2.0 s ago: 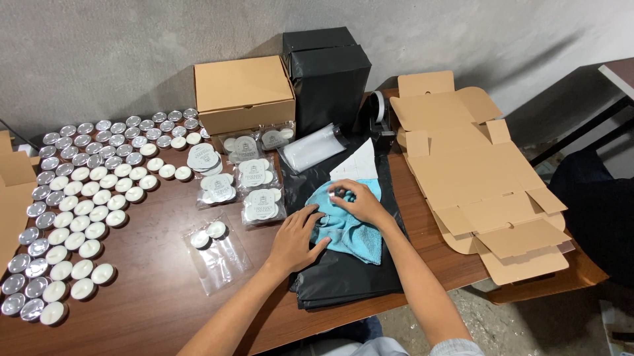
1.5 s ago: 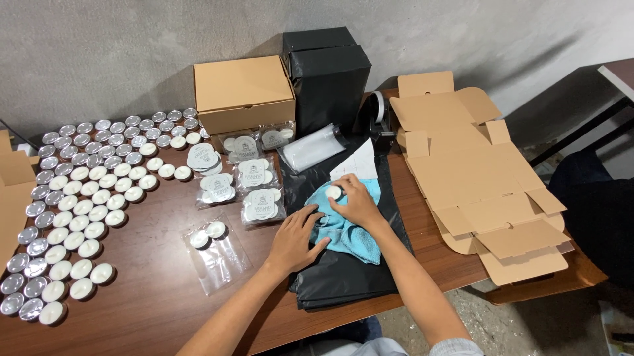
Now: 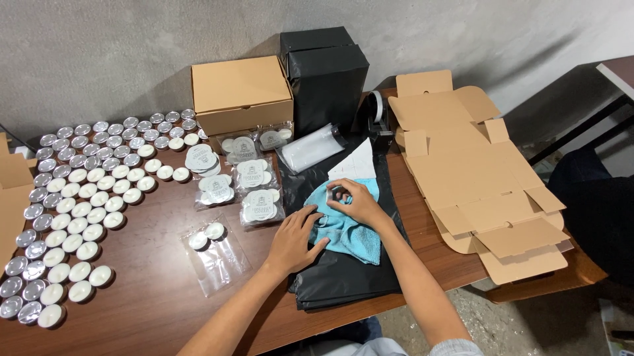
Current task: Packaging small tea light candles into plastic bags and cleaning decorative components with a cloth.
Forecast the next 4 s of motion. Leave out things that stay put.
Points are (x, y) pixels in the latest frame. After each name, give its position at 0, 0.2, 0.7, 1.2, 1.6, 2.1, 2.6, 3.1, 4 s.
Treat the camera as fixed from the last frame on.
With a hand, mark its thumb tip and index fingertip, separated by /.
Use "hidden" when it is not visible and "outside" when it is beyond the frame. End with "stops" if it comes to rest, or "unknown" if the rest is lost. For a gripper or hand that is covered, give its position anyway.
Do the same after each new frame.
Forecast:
white tea light candle: (330, 196) (330, 197) (334, 194) (331, 196) (330, 199) (327, 199) (329, 192) (332, 194) (264, 265)
left hand: (327, 239)/(321, 216) (328, 238)/(322, 217) (328, 239)/(322, 216) (328, 239)/(321, 217) (328, 239)/(321, 217) (327, 239)/(321, 216) (328, 239)/(322, 216) (327, 239)/(322, 216) (226, 297)/(211, 274)
right hand: (327, 202)/(327, 188) (328, 202)/(326, 192) (330, 201)/(332, 186) (327, 204)/(329, 190) (329, 211)/(330, 194) (323, 203)/(322, 194) (325, 201)/(324, 188) (326, 201)/(329, 188) (272, 274)/(262, 260)

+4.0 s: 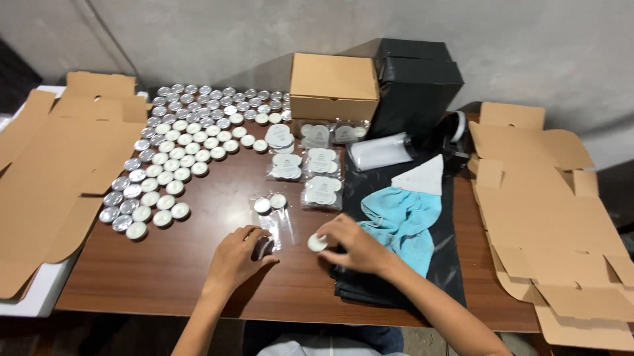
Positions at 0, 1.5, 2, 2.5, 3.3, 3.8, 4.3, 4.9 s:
white tea light candle: (317, 242) (281, 238) (280, 235) (283, 214) (280, 221) (283, 218) stops
white tea light candle: (180, 211) (180, 211) (180, 211) (180, 211) (180, 211) (180, 211) (180, 211) (194, 216)
left hand: (273, 262)/(267, 237) (269, 242)/(269, 238) (272, 235)/(268, 235) (270, 241)/(269, 236) (268, 253)/(271, 252) (271, 255)/(269, 250) (267, 251)/(256, 233) (200, 224)/(197, 215)
right hand: (321, 253)/(317, 237) (284, 242)/(285, 234) (288, 244)/(282, 240) (285, 247)/(281, 232) (284, 241)/(285, 234) (280, 242)/(274, 227) (285, 244)/(283, 218) (395, 182)/(400, 176)

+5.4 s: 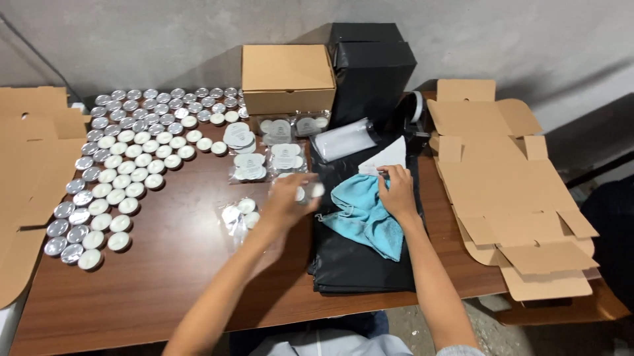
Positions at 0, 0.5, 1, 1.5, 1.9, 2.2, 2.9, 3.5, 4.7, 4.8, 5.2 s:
white tea light candle: (315, 190) (352, 188) (362, 183) (356, 189) (359, 191) (370, 182) (355, 191) (355, 192) (358, 187) (354, 189) (360, 185)
left hand: (317, 203)/(315, 176) (353, 220)/(346, 202) (355, 224)/(345, 201) stops
right hand: (380, 179)/(378, 171) (349, 195)/(352, 181) (356, 187)/(363, 178) (349, 196)/(356, 185) (352, 197)/(359, 187) (363, 186)/(373, 181) (349, 200)/(355, 188) (348, 198)/(354, 186) (353, 195)/(350, 181) (350, 200)/(352, 181) (351, 191)/(358, 181)

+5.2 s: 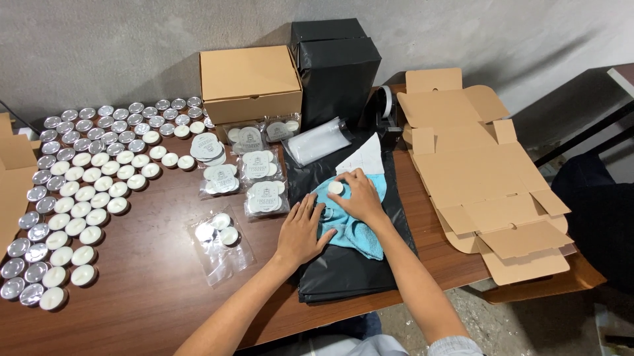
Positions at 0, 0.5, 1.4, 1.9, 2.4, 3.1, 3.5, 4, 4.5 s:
right hand: (328, 195)/(335, 183) (333, 199)/(333, 181) (330, 193)/(328, 179) (328, 200)/(332, 186) (332, 205)/(332, 189) (333, 192)/(336, 178) (329, 201)/(331, 182) (341, 190)/(342, 169) (328, 200)/(325, 186)

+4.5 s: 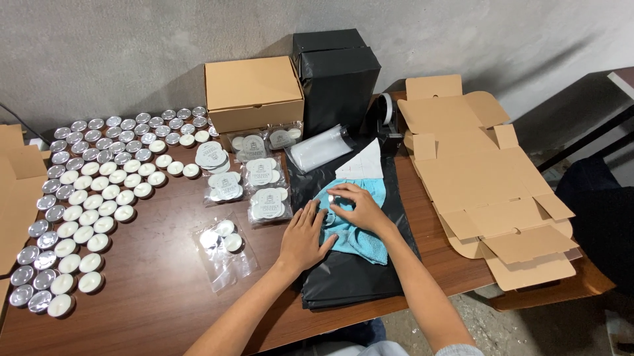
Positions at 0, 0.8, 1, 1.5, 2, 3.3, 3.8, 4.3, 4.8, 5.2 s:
white tea light candle: (332, 199) (345, 193) (334, 199) (338, 193) (335, 195) (343, 189) (288, 235) (234, 286) (225, 268) (227, 263)
left hand: (336, 236)/(325, 212) (336, 235)/(325, 212) (336, 236)/(325, 212) (336, 235)/(325, 212) (336, 236)/(326, 212) (336, 234)/(326, 210) (233, 290)/(219, 264) (211, 282)/(209, 278) stops
right hand: (330, 206)/(327, 191) (340, 201)/(346, 182) (330, 207)/(333, 192) (333, 202)/(335, 187) (330, 205)/(331, 191) (335, 198)/(339, 183) (290, 247)/(285, 234) (233, 296)/(229, 290) (232, 281)/(225, 276) (230, 281)/(231, 273)

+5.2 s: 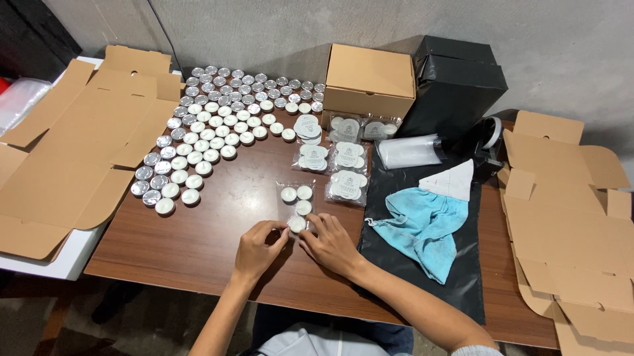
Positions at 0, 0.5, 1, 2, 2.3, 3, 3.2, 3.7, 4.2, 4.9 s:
white tea light candle: (296, 223) (286, 205) stops
white printed paper label: hidden hidden (306, 125) (304, 122) (304, 174) (312, 238) (304, 253) (291, 244) (294, 239) (296, 218)
left hand: (288, 228)/(286, 227) (287, 237)/(283, 227) (278, 166)/(272, 167) (271, 158)/(270, 160) (292, 174)/(299, 171) (292, 245)/(284, 224) (282, 238)/(280, 233) (285, 224)/(283, 222) (279, 225)/(282, 217) (288, 219)/(287, 217)
right hand: (300, 238)/(302, 231) (301, 238)/(305, 221) (318, 182)/(320, 176) (319, 125)/(321, 122) (321, 169)/(315, 168) (325, 243)/(320, 238) (316, 257)/(313, 256) (295, 250)/(303, 252) (307, 241)/(312, 243) (299, 226)/(307, 230)

